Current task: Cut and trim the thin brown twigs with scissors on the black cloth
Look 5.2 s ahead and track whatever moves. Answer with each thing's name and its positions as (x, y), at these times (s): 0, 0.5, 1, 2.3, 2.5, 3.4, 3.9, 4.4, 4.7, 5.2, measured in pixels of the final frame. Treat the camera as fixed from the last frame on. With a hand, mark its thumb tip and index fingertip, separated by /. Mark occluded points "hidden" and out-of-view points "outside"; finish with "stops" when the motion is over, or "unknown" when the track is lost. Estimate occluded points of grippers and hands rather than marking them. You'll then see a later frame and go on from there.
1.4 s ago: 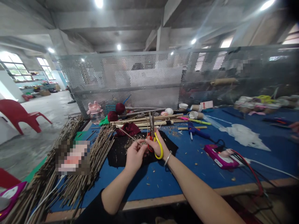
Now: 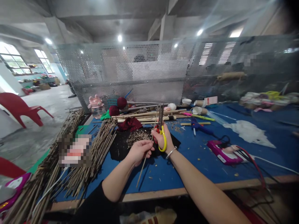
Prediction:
scissors with yellow and red handles: (161, 128) (159, 127) (163, 126) (150, 132) (148, 135) stops
thin brown twig: (144, 163) (148, 158) (133, 151) (142, 144) (146, 154) (147, 155) stops
left hand: (155, 143)/(155, 144) (156, 144)/(157, 142) (136, 130)/(134, 131) (144, 135)/(145, 135) (147, 139)/(147, 139) (149, 144)/(148, 145) (148, 144)/(147, 144) (148, 143)/(147, 142) (148, 144)/(148, 144) (148, 144)/(147, 145)
right hand: (152, 131)/(156, 122) (152, 131)/(152, 124) (155, 129)/(156, 122) (145, 139)/(147, 132) (142, 144)/(144, 135) (142, 142)/(144, 137) (143, 141)/(145, 138) (141, 144)/(143, 134) stops

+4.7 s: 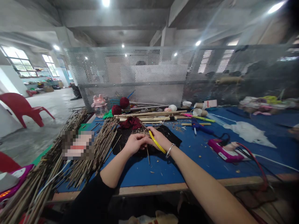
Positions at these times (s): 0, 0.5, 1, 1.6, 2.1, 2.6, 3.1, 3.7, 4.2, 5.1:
thin brown twig: (148, 151) (147, 150) (146, 150) (147, 150) (145, 149) (146, 149) (145, 150) (145, 148) (143, 147) (139, 145)
left hand: (150, 138)/(150, 140) (149, 138)/(149, 141) (148, 136)/(148, 138) (148, 136)/(148, 139) (147, 134)/(147, 139) (148, 134)/(148, 139) (147, 133)/(148, 138) (146, 133)/(145, 140) (145, 132)/(145, 135) (145, 132)/(146, 133)

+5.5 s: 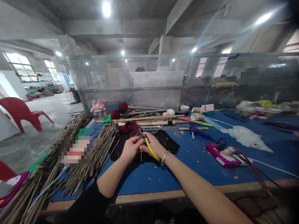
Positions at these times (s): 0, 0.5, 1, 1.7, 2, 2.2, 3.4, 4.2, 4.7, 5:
thin brown twig: (141, 151) (141, 150) (141, 150) (143, 151) (142, 150) (140, 150) (141, 143) (139, 141) stops
right hand: (138, 147)/(141, 134) (138, 148)/(140, 133) (138, 145)/(139, 139) (137, 146)/(141, 135) (138, 144)/(140, 139) (138, 145)/(140, 140) (138, 145)/(142, 137) (139, 143)/(141, 141) (138, 145)/(141, 139) (139, 143)/(141, 138)

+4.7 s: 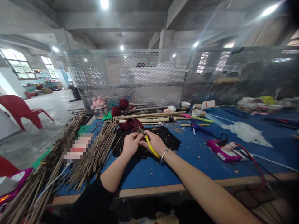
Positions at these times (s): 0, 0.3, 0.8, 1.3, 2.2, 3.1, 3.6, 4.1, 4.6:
thin brown twig: (141, 138) (142, 137) (142, 137) (141, 137) (141, 136) (142, 137) (142, 136) (141, 135) (138, 132)
left hand: (143, 135)/(144, 137) (144, 135)/(145, 138) (143, 135)/(144, 137) (144, 135)/(145, 135) (142, 134)/(143, 135) (145, 137)/(145, 139) (144, 136)/(144, 137) (143, 135)/(144, 136) (137, 132)/(137, 132)
right hand: (140, 142)/(142, 136) (141, 140)/(143, 135) (140, 142)/(143, 134) (139, 144)/(142, 133) (140, 143)/(143, 136) (140, 142)/(144, 131) (141, 139)/(143, 135) (141, 142)/(143, 134) (143, 137)/(145, 132)

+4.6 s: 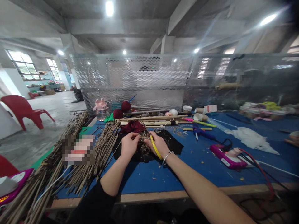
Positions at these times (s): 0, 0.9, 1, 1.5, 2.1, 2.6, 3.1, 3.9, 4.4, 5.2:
scissors with yellow and red handles: (151, 137) (148, 139) (148, 139) (156, 130) (157, 126) (156, 126) (150, 137) (148, 139) (152, 136) (158, 133)
thin brown twig: (140, 135) (144, 138) (144, 138) (128, 127) (131, 133) (133, 131) (143, 136) (142, 137) (135, 131) (138, 132)
left hand: (139, 135)/(139, 134) (145, 138)/(148, 138) (145, 138)/(147, 138) (132, 131)/(133, 132) (132, 135)/(135, 138) (134, 134)/(135, 137) (145, 137)/(146, 135) (144, 137)/(146, 136) (137, 133)/(138, 134) (138, 133)/(135, 135)
right hand: (145, 140)/(147, 135) (142, 144)/(144, 136) (142, 144)/(145, 138) (151, 134)/(153, 128) (159, 130)/(154, 125) (150, 128)/(152, 130) (144, 146)/(147, 133) (142, 146)/(146, 138) (146, 140)/(149, 134) (153, 136)/(154, 131)

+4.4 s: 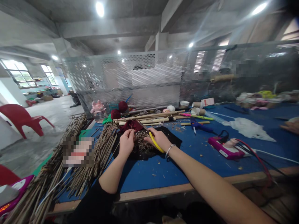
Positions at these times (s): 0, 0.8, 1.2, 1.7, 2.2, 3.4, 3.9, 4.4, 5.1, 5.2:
scissors with yellow and red handles: (150, 134) (156, 130) (151, 135) (151, 136) (151, 136) (153, 132) (153, 133) (147, 137) stops
thin brown twig: (132, 129) (136, 131) (133, 127) (132, 128) (136, 129) (134, 139) (133, 132) (139, 132) stops
left hand: (134, 131)/(136, 132) (136, 132)/(133, 134) (134, 129)/(127, 132) (133, 129)/(126, 133) (137, 129)/(129, 134) (136, 143)/(130, 143) (134, 136)/(128, 137) (140, 133)/(132, 134) stops
right hand: (144, 138)/(147, 132) (151, 134)/(152, 128) (147, 143)/(147, 134) (147, 140)/(153, 143) (146, 143)/(147, 136) (148, 136)/(153, 138) (148, 139)/(151, 135) (143, 144)/(145, 137) stops

